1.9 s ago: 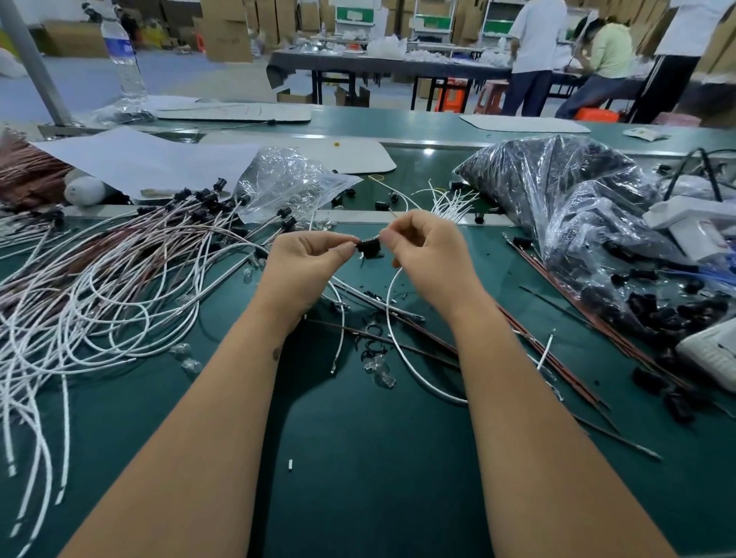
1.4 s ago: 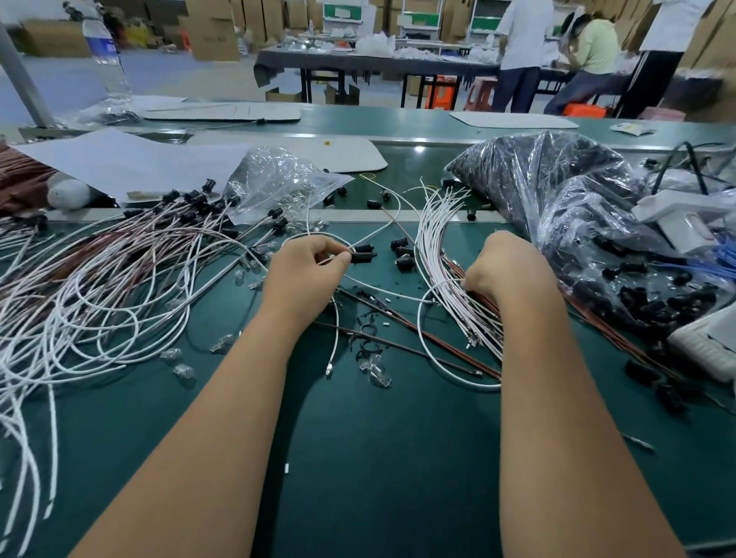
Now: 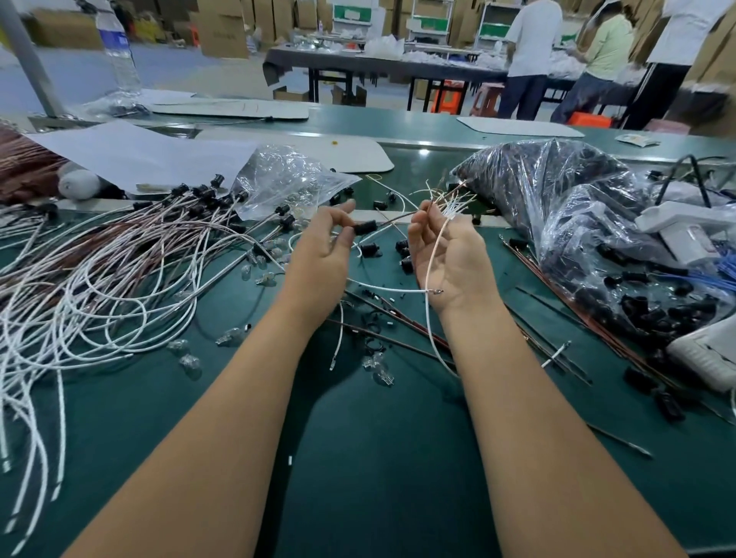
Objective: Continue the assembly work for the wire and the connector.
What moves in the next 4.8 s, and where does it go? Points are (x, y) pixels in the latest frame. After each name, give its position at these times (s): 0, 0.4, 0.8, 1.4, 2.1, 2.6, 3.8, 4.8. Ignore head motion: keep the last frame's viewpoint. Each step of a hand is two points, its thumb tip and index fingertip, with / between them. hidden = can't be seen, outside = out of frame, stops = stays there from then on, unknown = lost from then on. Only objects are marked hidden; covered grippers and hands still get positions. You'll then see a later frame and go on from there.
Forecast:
black connector: (365, 228) (338, 203) (366, 220) (347, 231) (358, 234) (360, 235) (372, 231) (369, 231)
white wire: (427, 293) (402, 296) (391, 310) (403, 306) (401, 309) (399, 308) (390, 315) (392, 315)
brown wire: (408, 214) (363, 270) (416, 214) (450, 207) (463, 199) (445, 214) hidden hidden
left hand: (350, 227)/(358, 229) (322, 211)/(329, 209) (352, 226)/(352, 228) (334, 232)/(346, 235) (349, 234)/(355, 247) (348, 232)/(355, 247) (354, 238)/(361, 225) (357, 241)/(366, 249)
right hand: (429, 208)/(436, 204) (410, 215)/(410, 227) (370, 224)/(366, 229) (452, 202)/(445, 206) (444, 198)/(437, 204) (425, 209)/(419, 218) (361, 244)/(360, 232) (387, 227)/(382, 228)

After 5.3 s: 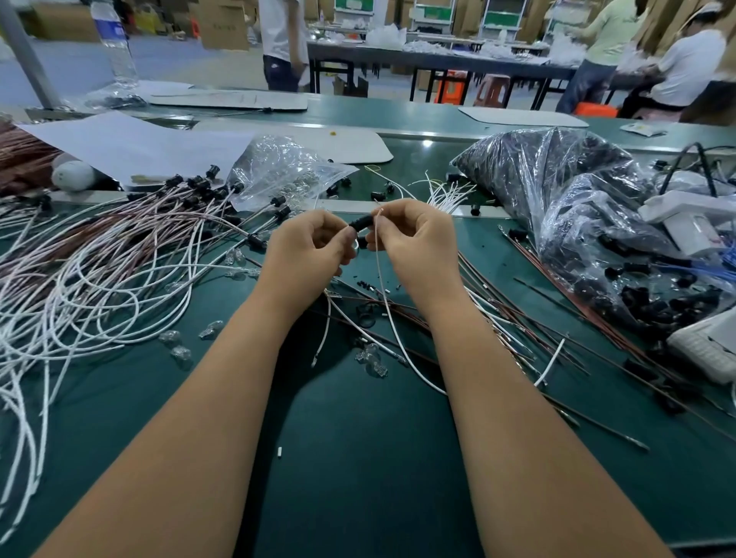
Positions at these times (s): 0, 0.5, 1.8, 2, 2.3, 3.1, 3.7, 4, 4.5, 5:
black connector: (361, 222) (338, 207) (350, 227) (352, 232) (352, 235) (353, 242) (349, 248) (348, 244) (341, 226) (389, 182)
white wire: (386, 306) (386, 307) (380, 311) (382, 311) (382, 312) (381, 314) (380, 315) (380, 312) (379, 312) (309, 249)
left hand: (350, 232)/(353, 238) (327, 229)/(336, 219) (344, 235)/(346, 239) (346, 238)/(348, 242) (345, 241)/(347, 245) (346, 246)/(348, 248) (344, 252)/(345, 253) (345, 248)/(346, 252) (329, 234)/(338, 236) (229, 224)/(235, 237)
right hand: (381, 223)/(373, 221) (366, 224)/(365, 208) (397, 219)/(386, 218) (384, 219)/(376, 219) (373, 223)/(371, 223) (368, 232)/(364, 233) (363, 240)/(359, 244) (358, 237)/(356, 241) (406, 222)/(408, 195) (400, 168)/(390, 171)

